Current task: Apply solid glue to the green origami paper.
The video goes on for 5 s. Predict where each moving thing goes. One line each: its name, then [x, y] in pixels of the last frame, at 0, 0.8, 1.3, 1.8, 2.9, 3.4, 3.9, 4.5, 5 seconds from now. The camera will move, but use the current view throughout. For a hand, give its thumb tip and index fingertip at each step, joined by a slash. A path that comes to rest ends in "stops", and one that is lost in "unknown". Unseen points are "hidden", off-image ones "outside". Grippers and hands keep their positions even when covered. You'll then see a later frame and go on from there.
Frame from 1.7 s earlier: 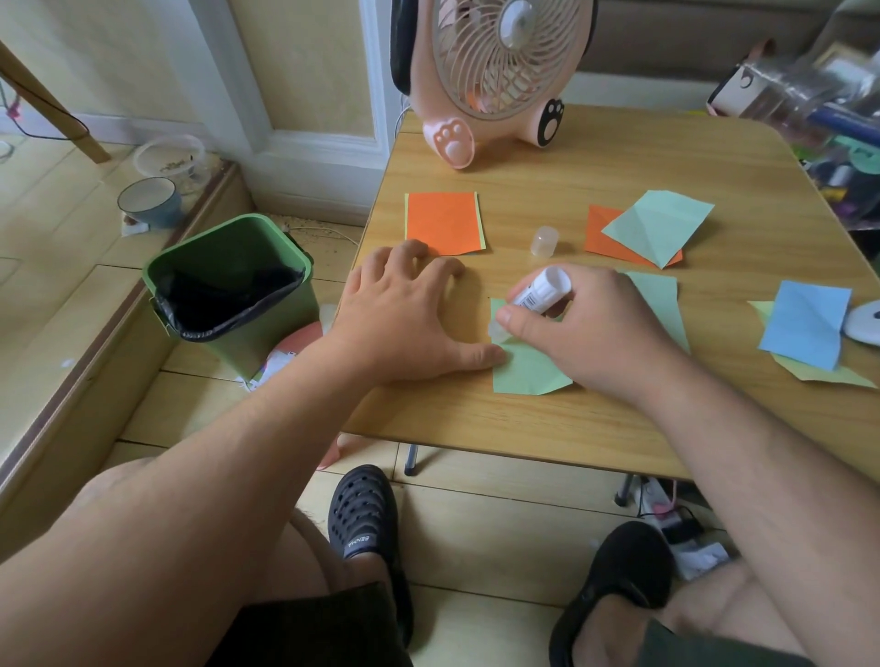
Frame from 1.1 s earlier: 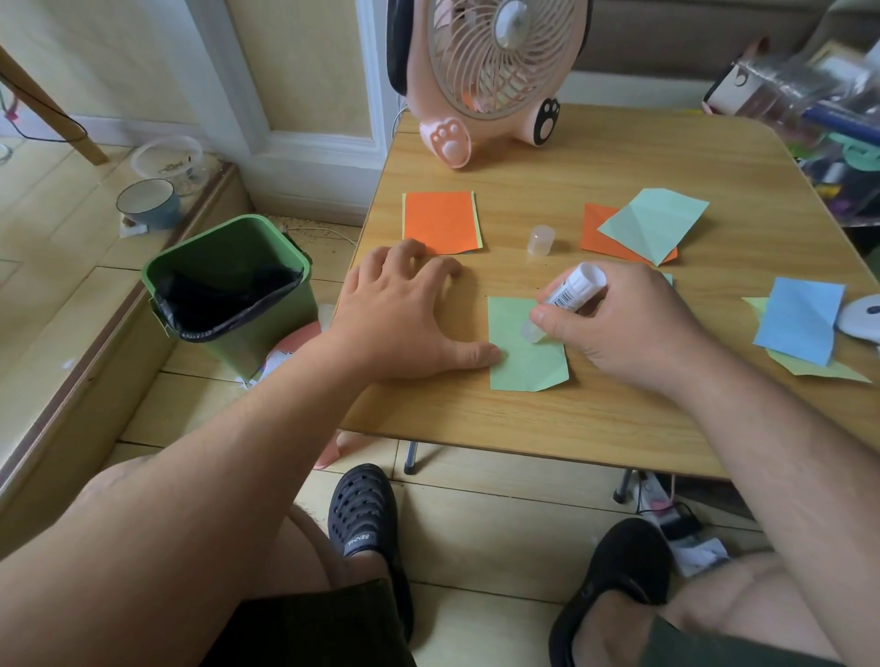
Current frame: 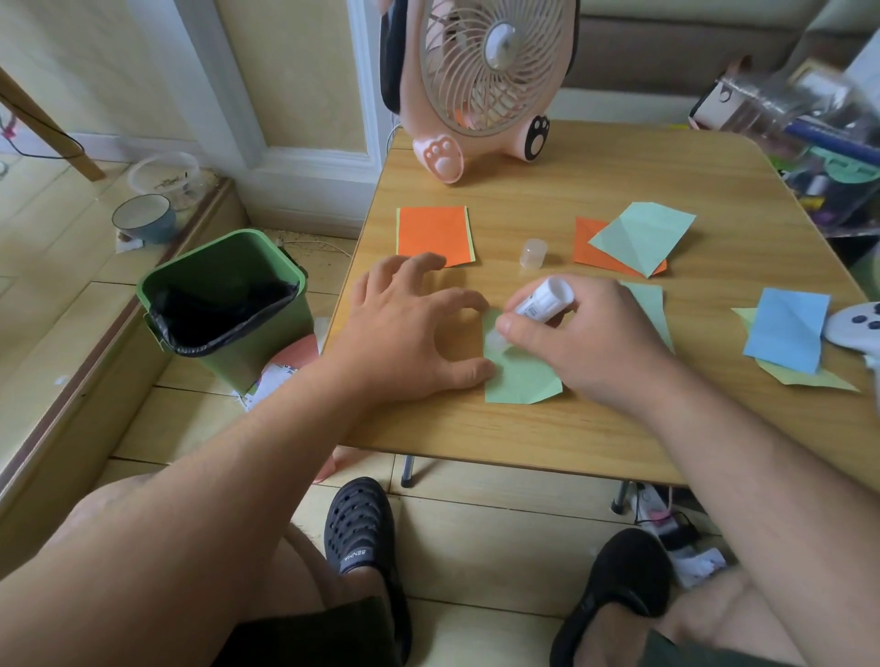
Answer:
white glue stick: [538, 305] [564, 313] [590, 311] [571, 299] [574, 318] [591, 319] [580, 302] [536, 326] [580, 328]
left hand: [496, 368]/[486, 299] [505, 376]/[486, 290] [505, 376]/[490, 296] [503, 377]/[487, 291] [504, 381]/[487, 293] [504, 381]/[488, 294] stops
right hand: [503, 319]/[514, 322] [531, 326]/[541, 331] [555, 325]/[565, 329] [537, 308]/[547, 315] [537, 335]/[550, 334] [556, 337]/[564, 334] [542, 312]/[550, 317] [500, 341]/[515, 343] [544, 344]/[553, 340]

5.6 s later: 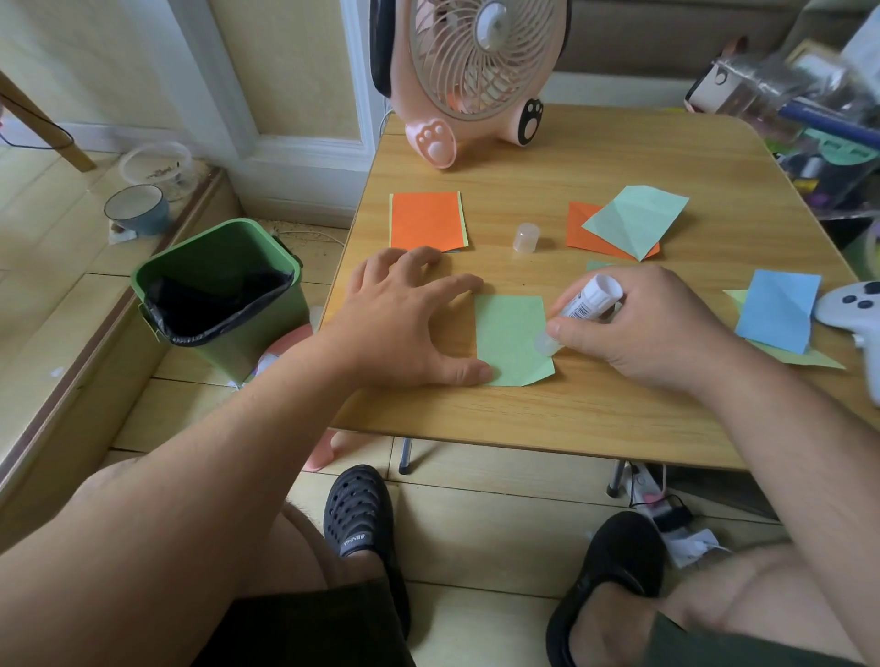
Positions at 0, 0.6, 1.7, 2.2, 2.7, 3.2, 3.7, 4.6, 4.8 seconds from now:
white glue stick: [584, 305] [538, 305] [579, 318] [589, 313] [543, 307] [529, 321] [575, 321] [587, 312] [599, 296]
right hand: [551, 324]/[557, 321] [502, 323]/[513, 322] [541, 338]/[548, 328] [554, 334]/[559, 329] [507, 320]/[517, 322] [494, 337]/[504, 334] [539, 341]/[547, 335] [552, 328]/[561, 332] [564, 307]/[569, 316]

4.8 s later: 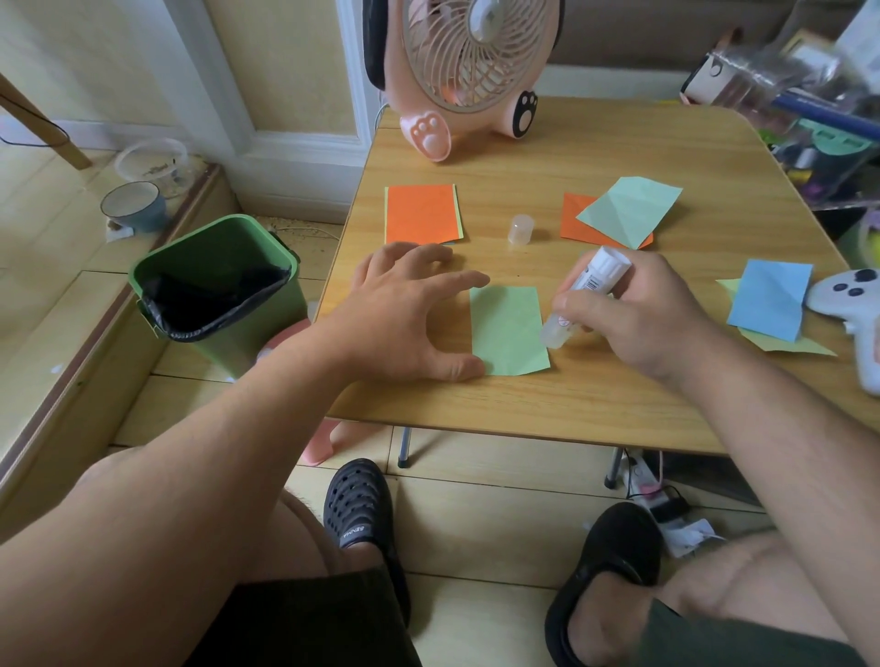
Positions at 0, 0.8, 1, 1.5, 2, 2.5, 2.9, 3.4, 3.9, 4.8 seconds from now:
white glue stick: [591, 285] [519, 315] [531, 317] [568, 317] [578, 311] [571, 287] [520, 324] [545, 325] [580, 321] [514, 284]
left hand: [486, 366]/[489, 276] [477, 368]/[486, 274] [480, 369]/[487, 274] [483, 370]/[487, 275] [483, 369]/[489, 275] [479, 366]/[488, 273] [461, 337]/[476, 259] [481, 354]/[483, 265] [481, 359]/[484, 263] [457, 330]/[463, 253]
right hand: [557, 295]/[563, 305] [487, 334]/[502, 329] [497, 335]/[514, 331] [533, 334]/[545, 331] [545, 330]/[559, 327] [531, 302]/[544, 305] [487, 347]/[500, 339] [508, 349]/[520, 340] [546, 348]/[551, 336] [480, 295]/[504, 302]

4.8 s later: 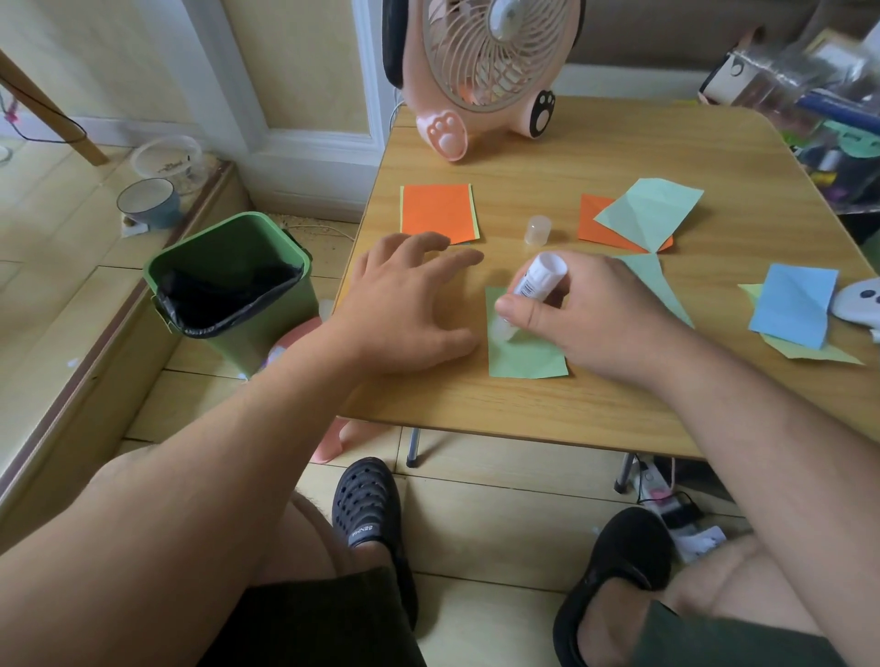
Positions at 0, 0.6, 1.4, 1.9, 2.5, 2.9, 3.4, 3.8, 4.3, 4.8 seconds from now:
white glue stick: [533, 286] [511, 256] [516, 244] [523, 249] [525, 278] [516, 296] [524, 315] [531, 321] [557, 315] [594, 322]
left hand: [473, 332]/[480, 254] [496, 353]/[459, 241] [490, 345]/[458, 237] [480, 332]/[458, 236] [450, 309]/[457, 238] [462, 298]/[458, 236] [487, 312]/[464, 243] [483, 316]/[467, 245] [499, 348]/[474, 247] [499, 358]/[476, 251]
right hand: [499, 297]/[522, 304] [477, 272]/[506, 273] [483, 252]/[499, 254] [491, 250]/[505, 260] [491, 291]/[507, 291] [483, 314]/[504, 315] [491, 338]/[503, 334] [496, 344]/[508, 343] [527, 337]/[537, 332] [566, 347]/[571, 339]

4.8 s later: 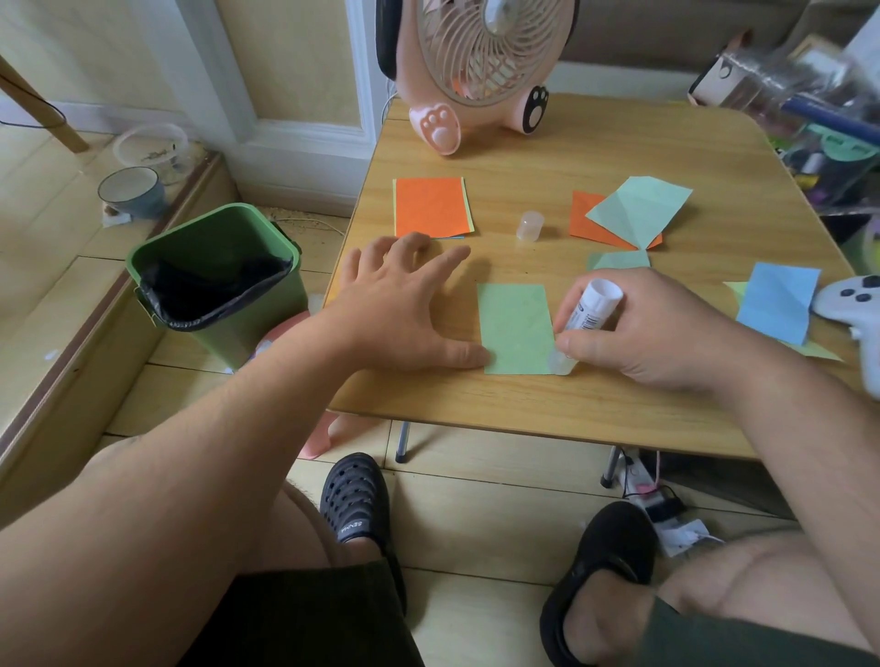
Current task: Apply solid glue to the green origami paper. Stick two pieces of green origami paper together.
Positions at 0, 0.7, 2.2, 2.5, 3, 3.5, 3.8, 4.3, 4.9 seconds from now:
white glue stick: [586, 316] [563, 322] [619, 251] [595, 200] [587, 196] [569, 196] stops
creased green origami paper: [620, 261] [620, 261] [620, 261] [620, 261] [620, 261] [620, 261] [620, 261] [663, 280] [678, 211]
left hand: [491, 352]/[469, 245] [490, 353]/[469, 245] [461, 270]/[461, 222] [496, 224]/[495, 236] [546, 200]/[577, 175] [512, 220]/[542, 187] [505, 222]/[539, 190] [499, 230]/[529, 180] [516, 291]/[517, 273]
right hand: [558, 341]/[562, 333] [536, 345]/[541, 340] [577, 265]/[586, 258] [598, 213]/[600, 185] [563, 231]/[570, 194] [550, 221]/[562, 203] [548, 221]/[573, 186] [628, 273]/[638, 267] [599, 224]/[611, 172]

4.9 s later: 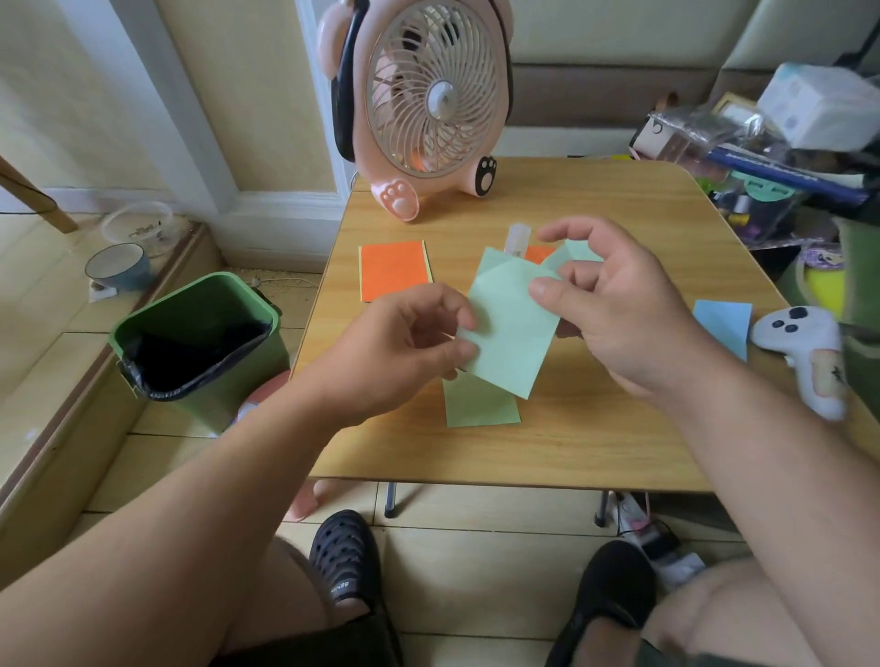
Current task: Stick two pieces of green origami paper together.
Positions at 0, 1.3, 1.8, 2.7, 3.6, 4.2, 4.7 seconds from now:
creased green origami paper: [510, 320] [480, 358] [478, 367] stops
left hand: [467, 349]/[465, 334] [458, 399]/[462, 376] [454, 399]/[463, 367] [454, 405]/[467, 364] [453, 406]/[471, 359] [454, 404]/[471, 357] [473, 419]/[478, 357]
right hand: [532, 285]/[535, 241] [505, 385]/[499, 359] [499, 397]/[491, 363] [493, 403]/[486, 363] [493, 418]/[487, 370] stops

